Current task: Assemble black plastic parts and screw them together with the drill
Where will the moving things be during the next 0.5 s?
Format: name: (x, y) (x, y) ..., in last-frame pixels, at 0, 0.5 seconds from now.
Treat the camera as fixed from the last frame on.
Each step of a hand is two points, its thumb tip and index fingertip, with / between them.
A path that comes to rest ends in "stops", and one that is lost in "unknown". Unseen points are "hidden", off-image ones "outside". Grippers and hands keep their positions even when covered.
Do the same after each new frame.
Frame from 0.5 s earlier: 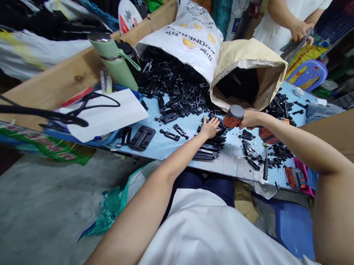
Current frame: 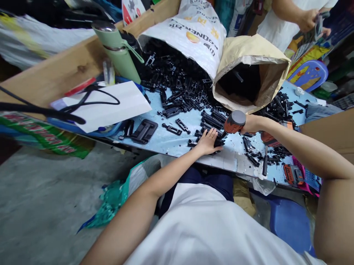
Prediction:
orange and black cordless drill: (242, 124) (241, 134)
left hand: (223, 147)/(218, 132) (217, 155)/(216, 138)

